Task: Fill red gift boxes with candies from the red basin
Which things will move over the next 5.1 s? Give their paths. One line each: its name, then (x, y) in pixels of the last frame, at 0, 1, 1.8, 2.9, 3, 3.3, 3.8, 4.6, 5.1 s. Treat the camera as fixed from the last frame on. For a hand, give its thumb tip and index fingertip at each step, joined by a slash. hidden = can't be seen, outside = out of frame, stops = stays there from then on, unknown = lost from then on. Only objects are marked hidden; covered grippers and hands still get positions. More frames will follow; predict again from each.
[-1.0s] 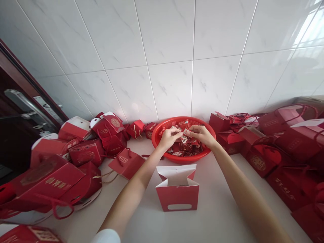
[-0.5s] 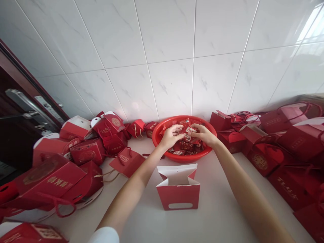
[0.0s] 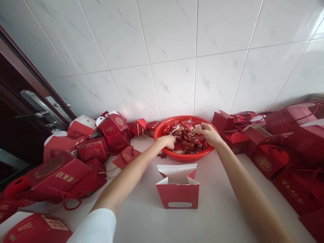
left hand: (175, 150)/(176, 146) (178, 133)/(183, 132) (177, 133)/(183, 129) (177, 152)/(181, 149) (175, 151)/(179, 148) (177, 139)/(181, 130) (181, 136)/(183, 125) (178, 134)/(176, 137) (184, 132)/(187, 133)

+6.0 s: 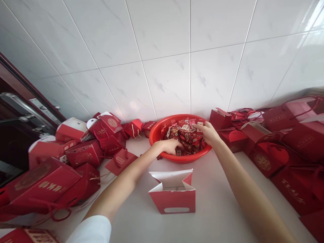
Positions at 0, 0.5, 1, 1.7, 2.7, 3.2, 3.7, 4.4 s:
red gift bag with oval window: (173, 194) (173, 194) (173, 194) (173, 194) (173, 194) (173, 194) (173, 194) (177, 188)
handful of red and pink wrapped candies: (194, 126) (194, 126) (189, 130) (191, 129) (193, 128) (186, 133) (178, 151) (171, 164)
left hand: (174, 156)/(183, 153) (182, 137)/(182, 132) (183, 134)/(184, 127) (173, 147)/(174, 145) (179, 135)/(181, 132) (176, 141)/(176, 136) (174, 164)/(166, 151) (165, 182)/(173, 171)
right hand: (191, 124)/(193, 123) (190, 124)/(191, 124) (185, 129)/(187, 128) (187, 127)/(189, 126) (188, 126)/(190, 125) (187, 125)/(186, 127) (179, 142)/(177, 141) (170, 158)/(171, 157)

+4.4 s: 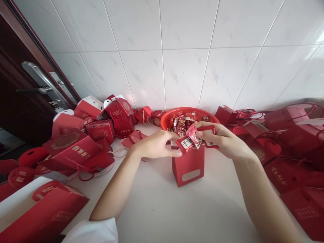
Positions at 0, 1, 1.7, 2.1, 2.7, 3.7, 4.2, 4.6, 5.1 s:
red gift bag with oval window: (188, 163) (187, 153) (186, 154) (187, 152) (187, 153) (187, 152) (186, 153) (191, 150) (193, 149)
handful of red and pink wrapped candies: (194, 138) (196, 136) (187, 141) (205, 135) (192, 136) (187, 165) (185, 164) (192, 164) (194, 162)
left hand: (182, 154)/(188, 148) (177, 145)/(188, 136) (176, 146)/(189, 134) (178, 145)/(188, 136) (177, 146)/(188, 136) (179, 143)/(188, 137) (179, 137)/(184, 131) (181, 129)/(183, 120) (185, 130)/(184, 115)
right hand: (195, 132)/(193, 134) (197, 134)/(194, 138) (187, 141)/(179, 137) (199, 123)/(205, 128) (189, 133)/(190, 133) (195, 145)/(188, 131) (194, 136)/(195, 141) (200, 131)/(192, 126) (202, 126)/(194, 120)

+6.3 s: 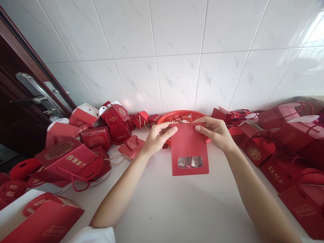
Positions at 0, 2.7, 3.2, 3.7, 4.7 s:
red gift box with white label and cord handles: (131, 147) (131, 147) (131, 147) (144, 154) (184, 176)
left hand: (178, 129)/(181, 125) (174, 133)/(178, 132) (150, 154)/(153, 136) unknown

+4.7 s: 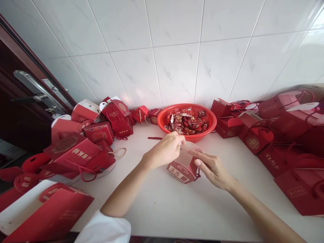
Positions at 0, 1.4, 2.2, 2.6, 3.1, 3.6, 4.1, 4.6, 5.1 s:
red gift box with white label and cord handles: (184, 164) (179, 161) (179, 162) (178, 161) stops
handful of red and orange wrapped candies: hidden hidden hidden hidden hidden hidden hidden (193, 113) (200, 109)
left hand: (176, 143)/(183, 147) (178, 156)/(181, 139) (178, 167)/(177, 155) (176, 162)/(178, 148) (176, 134)/(179, 128) (185, 140)/(189, 136) (185, 138)/(190, 138) (189, 115)/(192, 117) (191, 113)/(191, 115)
right hand: (196, 160)/(187, 151) (200, 148)/(197, 143) (193, 161)/(192, 158) (194, 160)/(192, 155) (199, 119)/(197, 121) (192, 119)/(192, 121) (192, 119)/(192, 121) (197, 106)/(193, 113) (196, 110)/(199, 112)

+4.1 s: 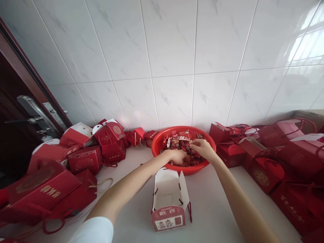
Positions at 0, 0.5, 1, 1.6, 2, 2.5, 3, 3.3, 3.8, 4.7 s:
handful of red and orange wrapped candies: hidden (191, 139) (197, 136) (190, 138) (194, 139) (198, 138) (197, 138) (197, 138) (196, 138) (204, 135)
left hand: (182, 167)/(189, 167) (186, 141)/(190, 142) (188, 139)/(188, 141) (188, 138)/(190, 137) (186, 160)/(189, 160) (173, 167)/(175, 161) (182, 156)/(187, 153) (182, 149)/(188, 139) (188, 141)/(187, 132) (186, 156)/(188, 155)
right hand: (190, 145)/(190, 147) (194, 132)/(190, 139) (193, 137)/(197, 138) (189, 139)/(191, 140) (194, 137)/(197, 140) (197, 138)/(198, 136) (196, 138)/(198, 137) (196, 139)/(198, 137) (194, 137)/(196, 139) (206, 129)/(208, 134)

